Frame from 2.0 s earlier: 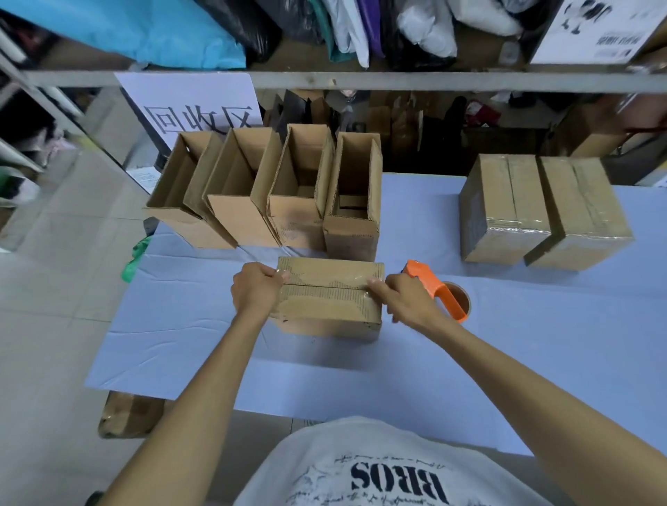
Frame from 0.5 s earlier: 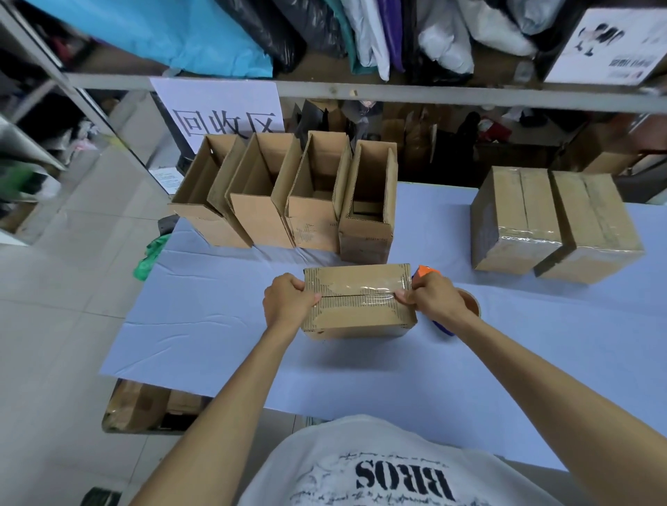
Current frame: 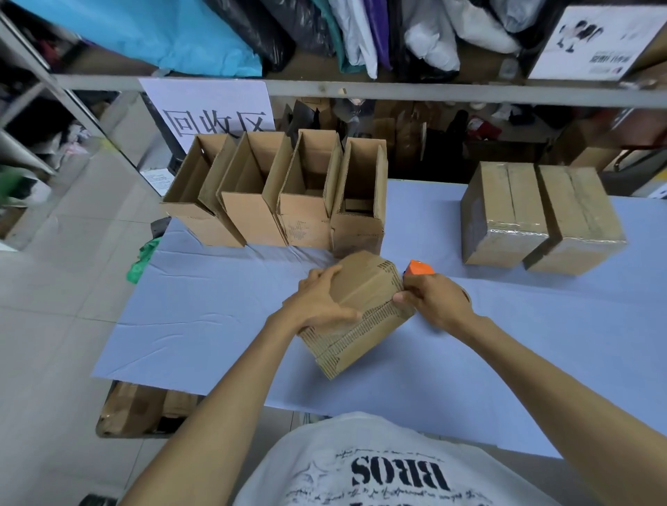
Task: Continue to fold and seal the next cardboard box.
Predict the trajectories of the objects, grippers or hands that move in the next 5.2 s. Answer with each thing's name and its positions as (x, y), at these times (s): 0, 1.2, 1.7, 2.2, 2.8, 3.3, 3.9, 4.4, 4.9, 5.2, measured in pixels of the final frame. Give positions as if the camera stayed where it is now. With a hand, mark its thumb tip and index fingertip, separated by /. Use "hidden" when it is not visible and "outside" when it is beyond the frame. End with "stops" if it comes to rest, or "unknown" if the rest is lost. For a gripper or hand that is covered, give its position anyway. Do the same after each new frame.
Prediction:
small closed cardboard box: (352, 313) (348, 324) (320, 324) stops
orange and blue tape dispenser: (427, 278) (438, 284) (433, 282) (426, 261) (425, 268) (414, 266) (393, 250) (432, 262) stops
left hand: (364, 314)/(342, 265) (389, 324)/(343, 277) (359, 329)/(313, 281) (370, 286)/(387, 247) (371, 266)/(380, 258) (369, 256)/(376, 251) (351, 255)/(355, 259) (344, 268)/(339, 282) (346, 276)/(340, 276) (351, 272)/(341, 270)
right hand: (397, 292)/(416, 301) (424, 300)/(426, 299) (428, 306)/(443, 292) (444, 289)/(436, 276) (442, 298)/(431, 267) (402, 289)/(416, 256) (383, 279)/(400, 249) (426, 288)/(446, 264) stops

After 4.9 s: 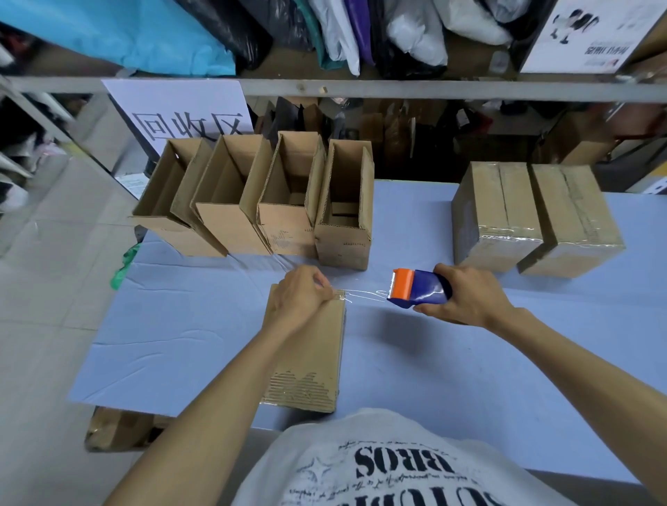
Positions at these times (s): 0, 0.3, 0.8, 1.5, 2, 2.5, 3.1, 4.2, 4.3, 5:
small closed cardboard box: (304, 349) (304, 349) (304, 344) (303, 347) (322, 352) (324, 345) (296, 343) stops
orange and blue tape dispenser: (420, 288) (420, 289) (418, 290) (415, 293) (414, 297) (389, 290) (367, 288) (412, 307) (409, 300) (406, 327)
left hand: (331, 290)/(325, 290) (336, 286)/(326, 283) (335, 283)/(332, 276) (327, 285)/(303, 257) (347, 313)/(317, 284) (329, 306)/(306, 276) (342, 310)/(305, 270) (343, 313)/(293, 269) stops
right hand: (417, 306)/(437, 281) (416, 307)/(438, 282) (416, 307)/(437, 282) (411, 309)/(431, 281) (402, 303)/(416, 278) (374, 299)/(390, 264) (350, 294)/(369, 259) (412, 324)/(428, 305) (417, 321)/(421, 292) (357, 290)/(364, 299)

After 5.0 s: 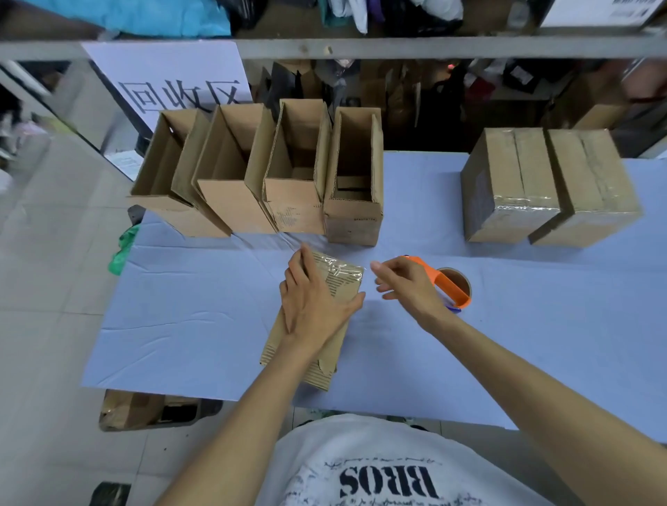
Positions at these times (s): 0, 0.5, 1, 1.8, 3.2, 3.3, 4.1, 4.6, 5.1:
small closed cardboard box: (313, 318) (318, 319) (346, 315) (361, 296) (348, 299) (350, 297) (346, 297) (339, 304) (350, 330)
left hand: (363, 289)/(301, 246) (354, 270)/(296, 244) (326, 248)/(316, 246) (320, 242)/(324, 251) (322, 246)/(310, 258) (320, 246)/(311, 256) (334, 243)/(312, 228) (314, 284)/(307, 269) (308, 269)/(312, 262)
right hand: (372, 266)/(379, 275) (359, 266)/(369, 275) (373, 252)/(379, 249) (386, 242)/(395, 255) (345, 254)/(361, 245) (358, 250)/(369, 242) (350, 253)/(353, 243) (376, 232)/(383, 225) (348, 345)/(324, 278)

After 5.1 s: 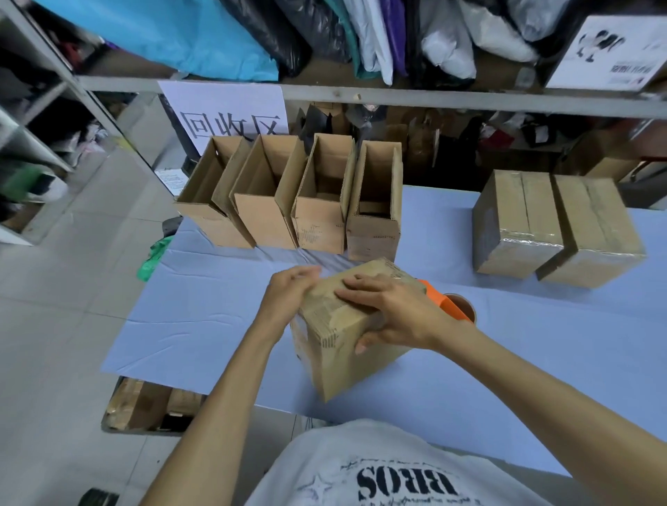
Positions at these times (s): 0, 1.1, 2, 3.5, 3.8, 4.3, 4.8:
small closed cardboard box: (354, 326) (340, 320) (329, 314) stops
orange and blue tape dispenser: (446, 305) (441, 291) (436, 280) (418, 237) (408, 243) (436, 253) (448, 257)
left hand: (322, 274)/(326, 269) (382, 317)/(343, 265) (367, 299)/(385, 260) (370, 251)/(371, 251) (360, 259)/(360, 259) (335, 257)/(337, 263) (348, 257)/(344, 264)
right hand: (352, 345)/(336, 283) (431, 303)/(444, 293) (449, 317)/(442, 293) (400, 282)/(418, 246) (392, 279)/(402, 243) (424, 287)/(437, 261) (440, 291)/(450, 264)

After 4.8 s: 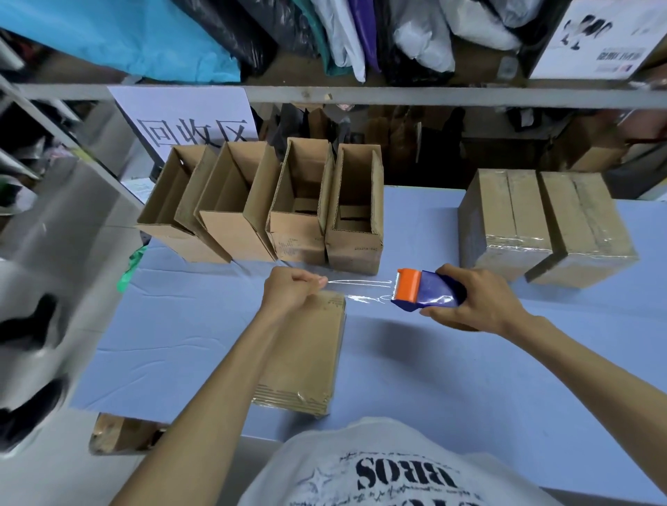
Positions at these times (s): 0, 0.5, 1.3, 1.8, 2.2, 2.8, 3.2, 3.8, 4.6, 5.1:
small closed cardboard box: (302, 353) (302, 353) (301, 349) (336, 346) (330, 352) (290, 337) (291, 341) (292, 342) (289, 337) (305, 342)
orange and blue tape dispenser: (427, 290) (428, 292) (423, 298) (428, 290) (405, 297) (358, 293) (382, 310) (387, 320) (402, 317) (392, 347)
left hand: (326, 276)/(322, 284) (330, 288)/(329, 293) (351, 328)/(305, 280) (358, 311)/(329, 280) (347, 307)/(320, 271) (335, 321)/(320, 280) (336, 317)/(322, 274) (339, 319)/(324, 277) (339, 311)/(309, 270) (351, 306)/(294, 267)
right hand: (424, 311)/(434, 278) (423, 311)/(436, 283) (418, 319)/(429, 283) (421, 307)/(423, 262) (395, 304)/(396, 261) (351, 293)/(361, 252) (380, 308)/(387, 266) (385, 318)/(396, 289) (398, 325)/(396, 305) (348, 300)/(361, 292)

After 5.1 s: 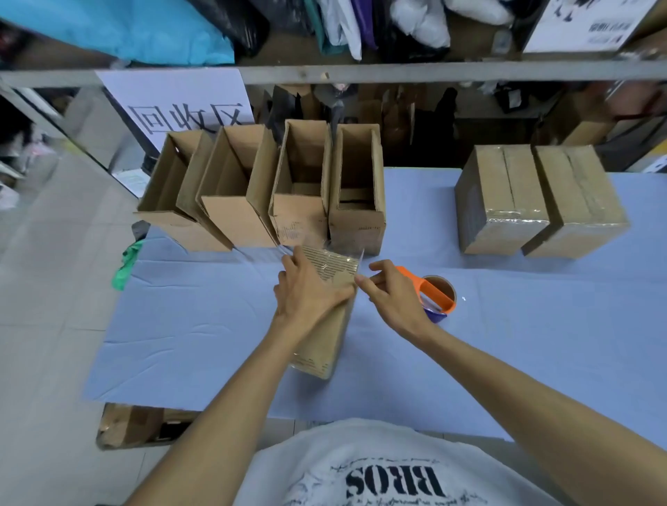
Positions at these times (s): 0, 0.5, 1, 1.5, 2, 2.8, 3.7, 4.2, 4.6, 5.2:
small closed cardboard box: (321, 313) (345, 299) (345, 294) (347, 298) (347, 297) (348, 297) (348, 290) (349, 288) (352, 289) (462, 208)
left hand: (359, 281)/(300, 247) (322, 259)/(309, 249) (322, 281)/(315, 261) (321, 266)/(315, 273) (318, 261)/(315, 272) (326, 257)/(312, 245) (325, 252)/(316, 238) (316, 246)/(306, 234) (347, 306)/(313, 255) (455, 229)/(421, 166)
right hand: (356, 276)/(367, 268) (369, 262)/(383, 251) (370, 273)/(372, 259) (367, 279)/(376, 264) (363, 258)/(373, 265) (339, 262)/(369, 248) (354, 253)/(365, 244) (369, 254)/(364, 249) (375, 319)/(372, 245) (475, 220)/(494, 176)

